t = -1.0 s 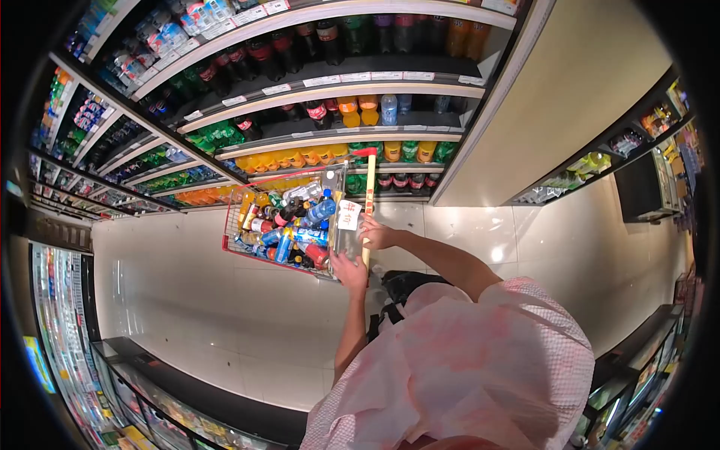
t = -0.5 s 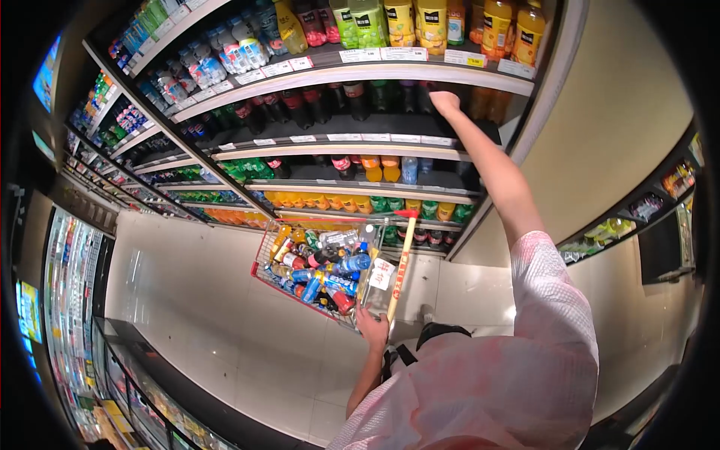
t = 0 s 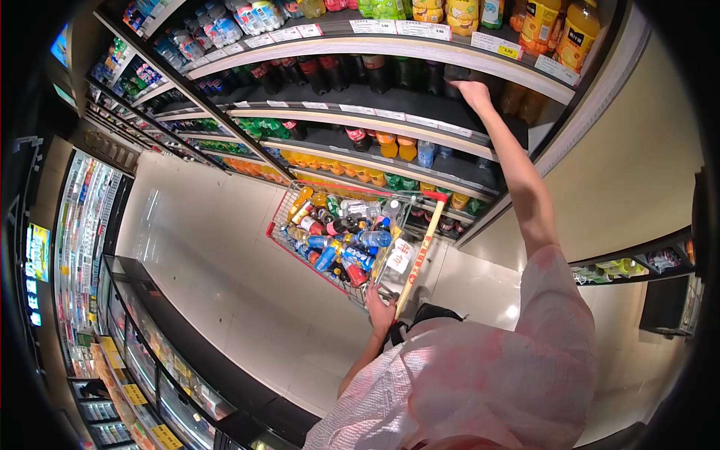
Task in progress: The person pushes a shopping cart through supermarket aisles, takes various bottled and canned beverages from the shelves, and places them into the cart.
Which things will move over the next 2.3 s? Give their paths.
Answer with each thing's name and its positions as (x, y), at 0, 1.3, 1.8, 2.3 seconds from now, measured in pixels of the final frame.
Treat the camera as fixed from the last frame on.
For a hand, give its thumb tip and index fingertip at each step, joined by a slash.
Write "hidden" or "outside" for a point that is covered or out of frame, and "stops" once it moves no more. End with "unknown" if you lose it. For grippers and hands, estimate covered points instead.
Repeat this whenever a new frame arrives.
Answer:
red wire shopping cart: (354, 240) (359, 240) (355, 223) (360, 223)
dark soda bottle with red and gray label: (457, 79) (345, 228) (368, 204) hidden
left hand: (391, 299)/(379, 285) (353, 223)/(354, 226) (370, 209)/(372, 201) (518, 96)/(515, 79)
right hand: (445, 78)/(458, 67) (416, 264)/(426, 251) (414, 269)/(419, 258) (407, 275)/(413, 259)

